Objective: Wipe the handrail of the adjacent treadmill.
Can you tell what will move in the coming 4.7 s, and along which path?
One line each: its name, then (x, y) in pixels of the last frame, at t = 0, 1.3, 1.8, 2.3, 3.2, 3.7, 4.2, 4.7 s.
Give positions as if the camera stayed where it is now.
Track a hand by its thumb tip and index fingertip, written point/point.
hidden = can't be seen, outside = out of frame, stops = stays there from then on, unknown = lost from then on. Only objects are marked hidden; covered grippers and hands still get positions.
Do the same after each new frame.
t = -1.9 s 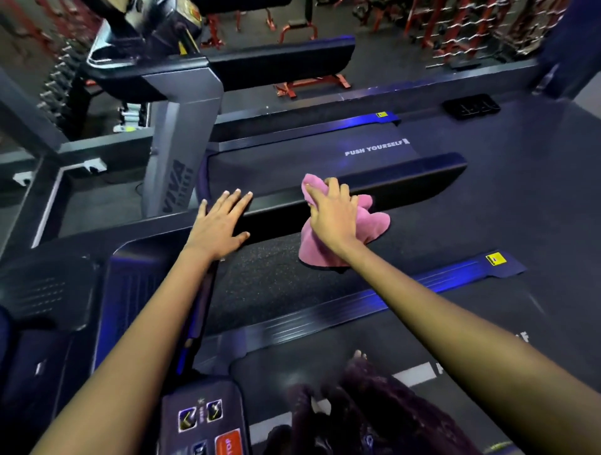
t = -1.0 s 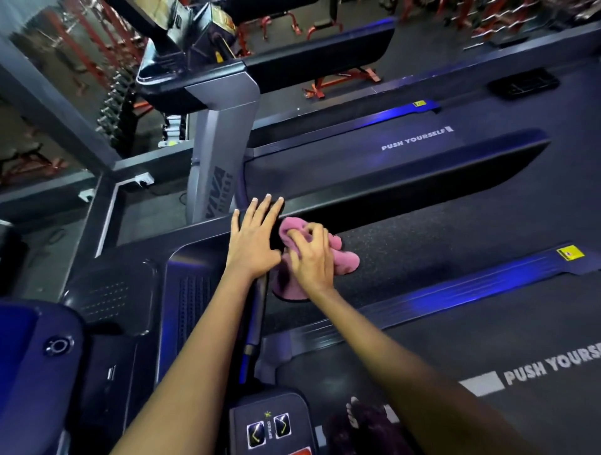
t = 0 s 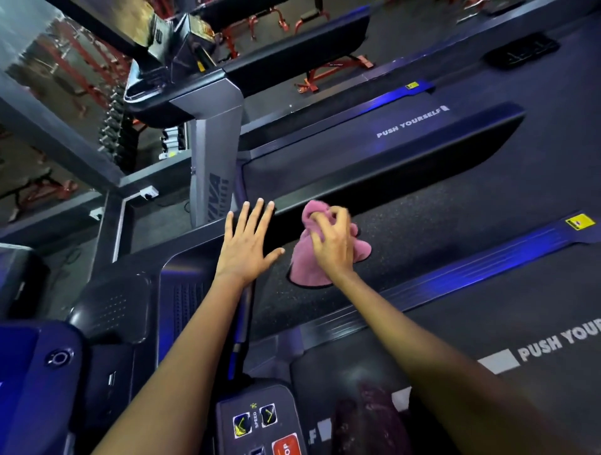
pink towel: (317, 249) (366, 223) (371, 219) (379, 220) (404, 199) (404, 202) (416, 200) (421, 199)
left hand: (282, 245)/(267, 200) (354, 205)/(325, 173) (347, 199)/(327, 173) (350, 203)/(326, 172) (353, 206)/(326, 173) (395, 191)/(373, 155) (424, 170)/(416, 143) (423, 175)/(413, 144)
right hand: (315, 229)/(315, 218) (361, 198)/(365, 190) (368, 194)/(371, 184) (385, 193)/(387, 187) (420, 166)/(425, 161) (426, 171)/(431, 166) (435, 162)/(439, 159) (441, 163)/(444, 161)

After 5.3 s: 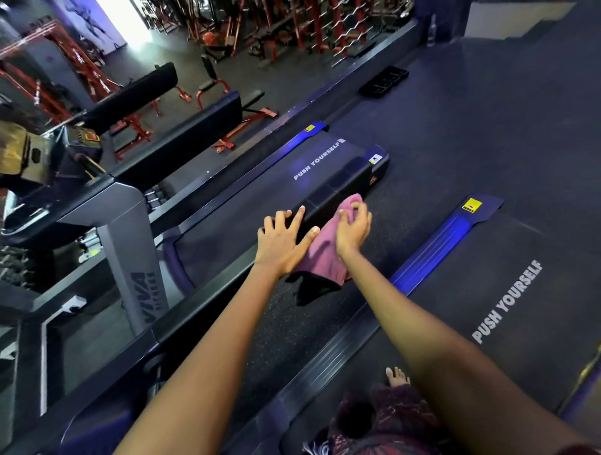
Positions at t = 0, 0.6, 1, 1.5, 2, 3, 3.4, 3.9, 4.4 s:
pink towel: (326, 249) (346, 225) (359, 221) (380, 204) (376, 214) (393, 201) (393, 203) (393, 195) (389, 194)
left hand: (313, 228)/(300, 205) (334, 217)/(306, 192) (343, 206)/(303, 196) (362, 202)/(303, 197) (370, 183)/(320, 181) (379, 161)/(344, 159) (373, 162)/(346, 160) (375, 157)/(337, 166) (371, 158)/(336, 167)
right hand: (344, 214)/(348, 210) (359, 189)/(363, 185) (368, 186)/(372, 181) (373, 169)/(369, 163) (371, 177)/(362, 168) (369, 176)/(359, 169) (366, 177)/(359, 171) (363, 175)/(358, 170) (357, 179)/(351, 171)

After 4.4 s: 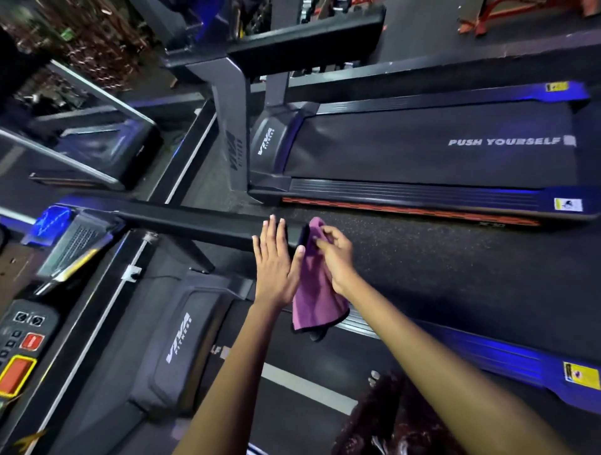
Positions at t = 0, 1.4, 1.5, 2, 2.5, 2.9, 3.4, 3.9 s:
pink towel: (316, 281) (338, 233) (336, 229) (315, 227) (307, 231) (309, 230) (301, 228) (282, 225)
left hand: (301, 244)/(279, 217) (267, 225)/(239, 220) (267, 225)/(236, 220) (256, 231)/(235, 233) (261, 235)/(242, 238) (272, 235)/(267, 242) (275, 222)/(262, 239) (265, 243)/(254, 251)
right hand: (313, 239)/(314, 228) (291, 216)/(281, 212) (291, 218)/(280, 213) (273, 217)/(265, 208) (277, 220)/(259, 214) (279, 221)/(262, 218) (271, 216)/(252, 214) (241, 212)/(222, 209)

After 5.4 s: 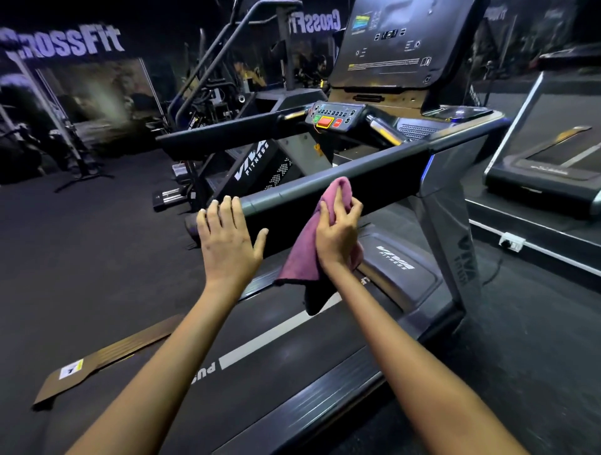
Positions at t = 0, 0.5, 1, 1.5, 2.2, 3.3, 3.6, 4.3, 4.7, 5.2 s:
pink towel: (315, 244) (325, 239) (329, 243) (327, 252) (361, 229) (374, 227) (386, 215) (410, 200) (441, 183) (460, 175)
left hand: (261, 228)/(228, 202) (288, 229)/(248, 195) (310, 218)/(291, 184) (305, 209)/(300, 184) (339, 175)/(336, 168) (386, 180)/(362, 158) (389, 176)/(363, 158) (390, 168)/(363, 163) (397, 170)/(366, 167) (414, 161)/(384, 160)
right hand: (322, 202)/(338, 184) (328, 203)/(341, 184) (326, 212)/(336, 194) (326, 219)/(335, 200) (376, 193)/(385, 190) (381, 194)/(386, 185) (402, 177)/(411, 171) (405, 157)/(410, 140) (418, 140)/(412, 135) (438, 136)/(430, 132)

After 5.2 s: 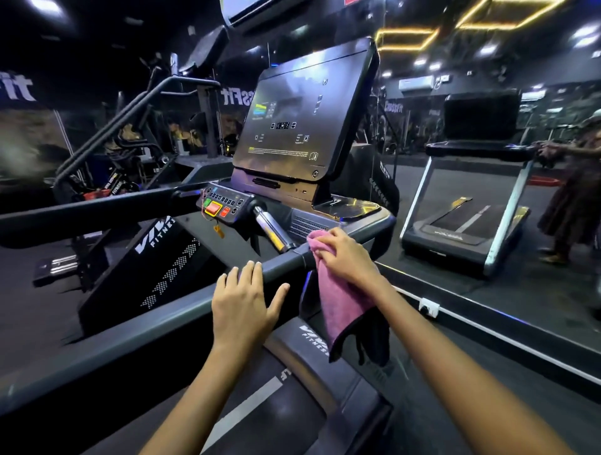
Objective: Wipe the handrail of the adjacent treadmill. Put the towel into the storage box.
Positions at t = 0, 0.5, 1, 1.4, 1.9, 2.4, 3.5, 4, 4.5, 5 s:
pink towel: (345, 294) (363, 285) (380, 270) (399, 256) (397, 250) (397, 248) (382, 266) (364, 280) (319, 354) outside
left hand: (282, 287)/(252, 279) (335, 256)/(324, 234) (337, 247)/(325, 235) (352, 234)/(331, 235) (351, 226)/(330, 235) (350, 222)/(332, 232) (350, 253)/(335, 242) (351, 242)/(345, 232) (286, 307)/(292, 292) outside
right hand: (316, 248)/(309, 240) (334, 237)/(326, 230) (353, 227)/(348, 223) (368, 220)/(356, 218) (362, 222)/(350, 219) (359, 223)/(348, 217) (353, 233)/(345, 224) (359, 235)/(339, 227) (301, 318)/(298, 289) outside

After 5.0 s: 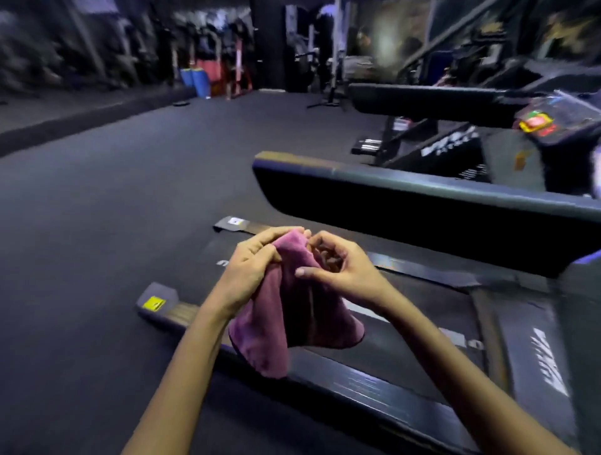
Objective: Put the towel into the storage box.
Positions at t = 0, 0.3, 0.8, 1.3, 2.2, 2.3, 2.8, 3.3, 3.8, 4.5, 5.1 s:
pink towel: (286, 305) (234, 322) (179, 327) (94, 311) (7, 245) outside outside outside (31, 165) (97, 138) (165, 121)
left hand: (277, 263)/(304, 233) (222, 273)/(223, 251) (142, 343)/(139, 331) (44, 297)/(48, 307) outside outside outside outside (9, 169)/(10, 162) (84, 138)/(88, 132) (155, 121)/(160, 115)
right hand: (293, 274)/(306, 261) (220, 270)/(224, 264) (170, 272)/(174, 269) (87, 246)/(90, 250) (18, 205)/(20, 207) (5, 210)/(9, 207) outside (8, 188)/outside (51, 162)/(44, 150) (110, 139)/(111, 129) (174, 123)/(176, 113)

